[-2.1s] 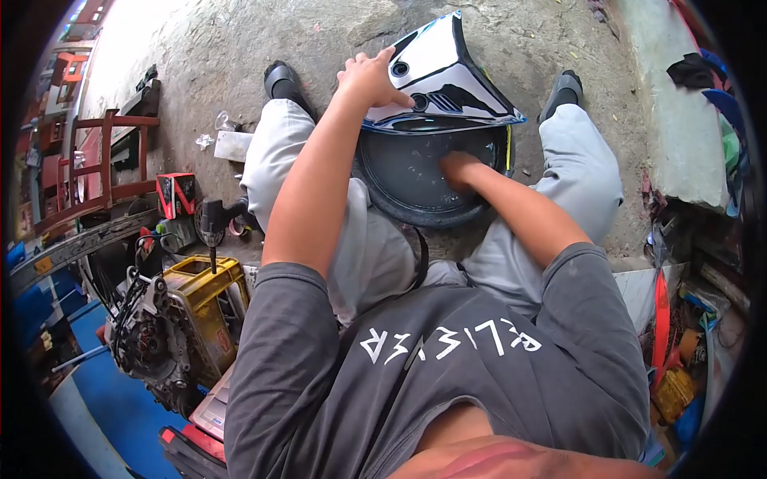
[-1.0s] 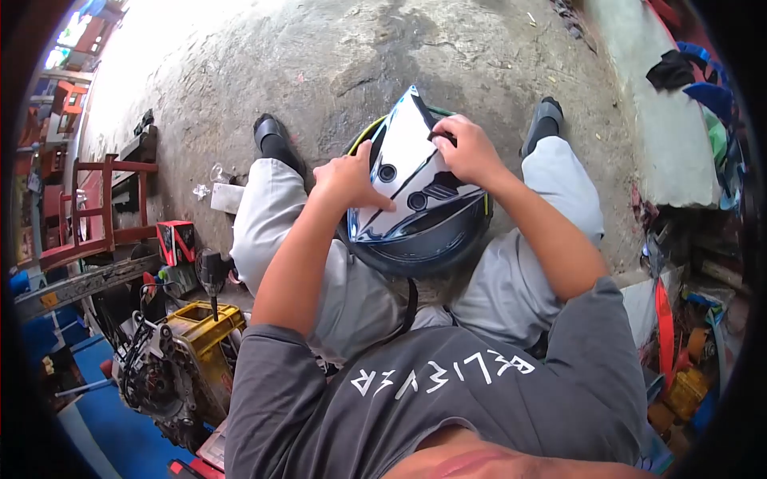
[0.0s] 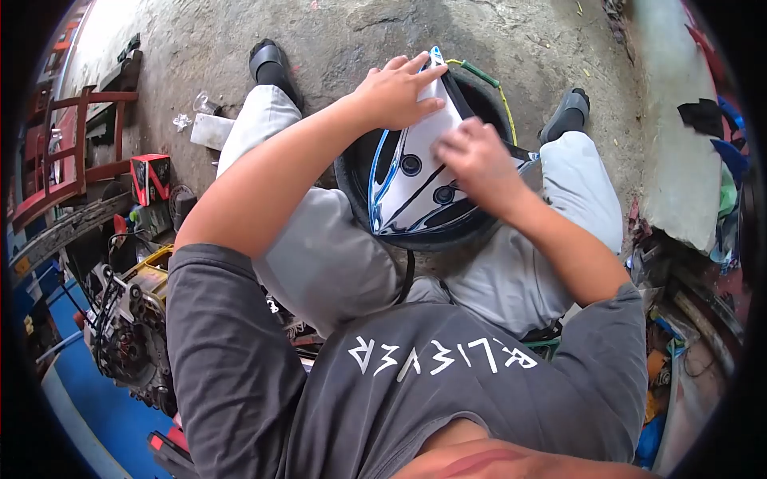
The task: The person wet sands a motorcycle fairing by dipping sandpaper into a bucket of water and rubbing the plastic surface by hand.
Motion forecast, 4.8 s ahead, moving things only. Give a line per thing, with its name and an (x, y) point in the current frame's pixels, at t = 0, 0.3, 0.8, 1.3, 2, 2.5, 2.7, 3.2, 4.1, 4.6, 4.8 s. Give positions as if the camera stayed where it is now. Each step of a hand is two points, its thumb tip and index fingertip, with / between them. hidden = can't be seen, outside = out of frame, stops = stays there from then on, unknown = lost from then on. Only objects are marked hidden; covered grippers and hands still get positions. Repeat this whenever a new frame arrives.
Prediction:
white, black and blue motorcycle fairing: (431, 162) (432, 163) (434, 162) (439, 169) (446, 163) (448, 163) stops
small piece of dark gray sandpaper: hidden hidden hidden (476, 144) (484, 142) (483, 139) (463, 155) (467, 149) (481, 134) (468, 144) (475, 147)
left hand: (439, 106)/(445, 67) (413, 102)/(439, 63) (413, 114)/(448, 70) (434, 132)/(448, 74) (436, 130)/(469, 87) (428, 152)/(470, 88) (430, 152)/(471, 86) unknown
right hand: (449, 162)/(442, 153) (456, 158)/(449, 149) (473, 152)/(464, 143) (478, 172)/(471, 160) (487, 156)/(483, 150) (494, 150)/(490, 139) (476, 169)/(468, 158) (479, 160)/(474, 153) (489, 152)/(482, 145) (471, 169)/(468, 166) (485, 158)/(483, 156)

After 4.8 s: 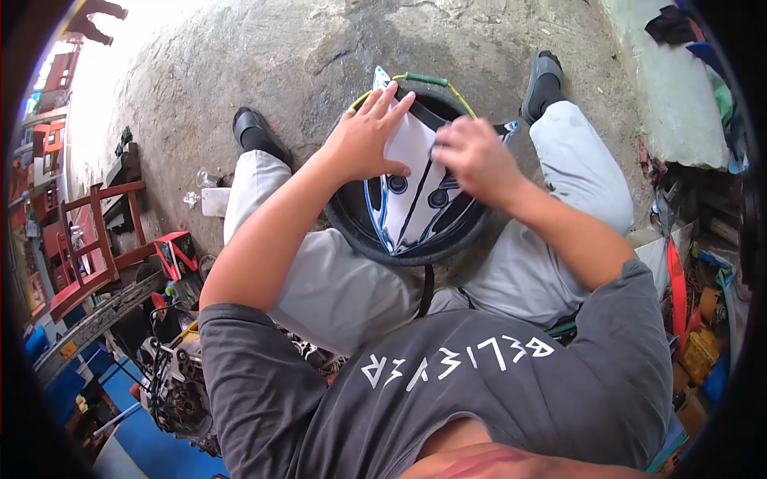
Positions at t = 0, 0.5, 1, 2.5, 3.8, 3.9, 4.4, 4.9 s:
white, black and blue motorcycle fairing: (423, 174) (423, 169) (420, 168) (400, 180) stops
small piece of dark gray sandpaper: (435, 153) (433, 152) hidden (419, 162) (424, 139) (423, 137) (413, 121) (410, 125)
left hand: (402, 172)/(412, 93) (397, 171)/(413, 95) (401, 169)/(413, 98) (415, 151)/(405, 95) unknown
right hand: (447, 160)/(446, 159) (447, 161)/(441, 158) (447, 138)/(444, 127) (428, 164)/(426, 157) (432, 136)/(427, 129) (430, 134)/(425, 127) (423, 134)/(415, 124) (417, 128)/(411, 117)

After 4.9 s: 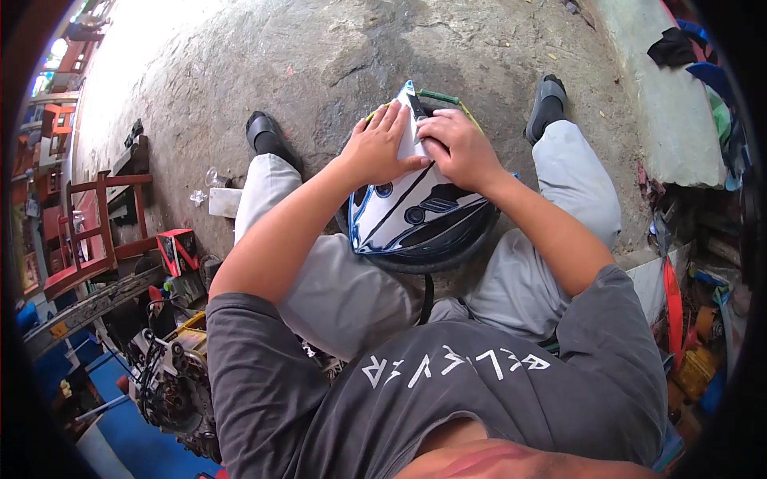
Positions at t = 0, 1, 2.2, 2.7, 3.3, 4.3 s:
small piece of dark gray sandpaper: (423, 138) (422, 133) (421, 125) (418, 122) (417, 101) (424, 122)
left hand: (426, 163)/(401, 106) (425, 164)/(402, 106) (414, 189)/(403, 105) unknown
right hand: (429, 141)/(425, 131) (433, 139)/(426, 131) (434, 131)/(429, 126) (427, 123)/(416, 115) (423, 101)/(417, 98) (431, 121)/(428, 118)

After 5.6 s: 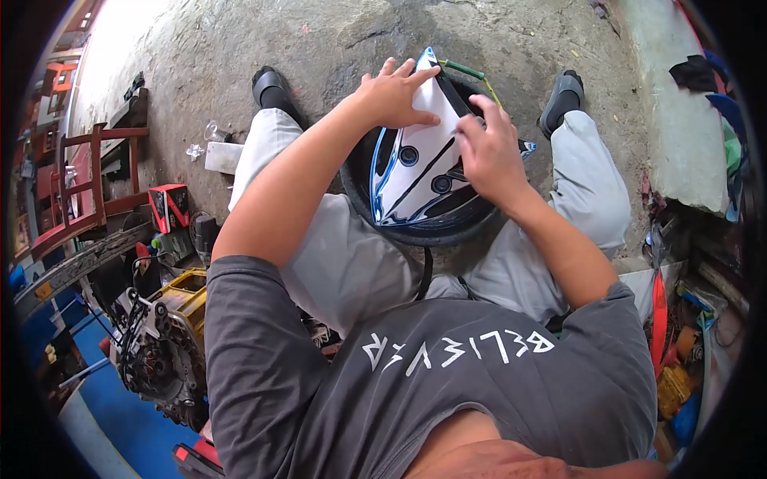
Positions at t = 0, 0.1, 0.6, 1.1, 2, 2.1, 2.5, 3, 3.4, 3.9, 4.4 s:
white, black and blue motorcycle fairing: (434, 159) (434, 159) (438, 167) (437, 176) (438, 176) stops
small piece of dark gray sandpaper: (459, 131) (463, 127) (467, 123) (449, 163) (430, 189) (428, 192) (428, 197) (441, 178) (452, 162) (466, 141) (455, 152)
left hand: (436, 125)/(435, 68) (436, 121)/(435, 70) (430, 121)/(428, 74) (435, 129)/(420, 75) stops
right hand: (460, 135)/(462, 122) (460, 130)/(462, 122) (460, 123)/(460, 115) (461, 163)/(458, 155) (455, 177)/(456, 177) (438, 204)/(440, 204) (437, 211)/(439, 209) (455, 180)/(455, 176) (467, 163)/(462, 159) (471, 152)/(469, 150) (465, 164)/(461, 161)

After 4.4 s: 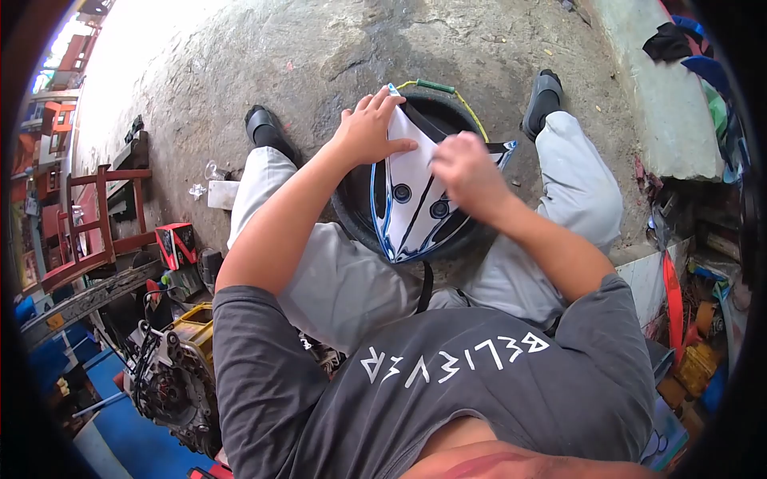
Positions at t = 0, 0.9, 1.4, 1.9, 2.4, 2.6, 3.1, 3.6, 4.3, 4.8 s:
small piece of dark gray sandpaper: (433, 165) (439, 155) (446, 153) (450, 156) (442, 161) (453, 149) (452, 151) (452, 150) (485, 151) (479, 154)
left hand: (413, 148)/(398, 98) (419, 158)/(421, 114) stops
right hand: (443, 175)/(439, 173) (444, 164)/(442, 160) (452, 162)/(450, 157) (454, 160)/(454, 157) (448, 166)/(447, 163) (457, 154)/(456, 152) (457, 157)/(456, 155) (459, 156)/(456, 154) (488, 153)/(486, 151) (479, 161)/(478, 157)

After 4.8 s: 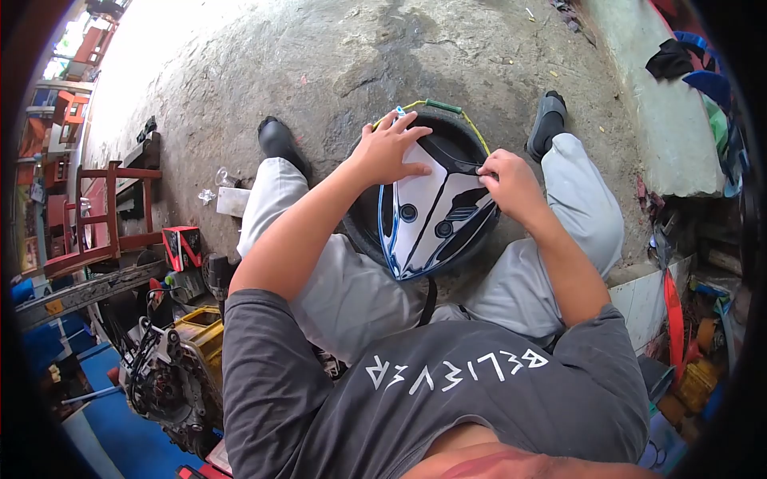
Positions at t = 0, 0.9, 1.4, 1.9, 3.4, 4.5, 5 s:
small piece of dark gray sandpaper: (483, 172) (460, 173) (452, 166) (446, 163) (432, 148) (426, 148) (426, 142)
right hand: (483, 179)/(482, 175) (453, 186)/(453, 165) (456, 181)/(459, 154) (447, 177)/(456, 151) (432, 163)/(444, 163) (428, 161)/(439, 149) (424, 161)/(437, 151)

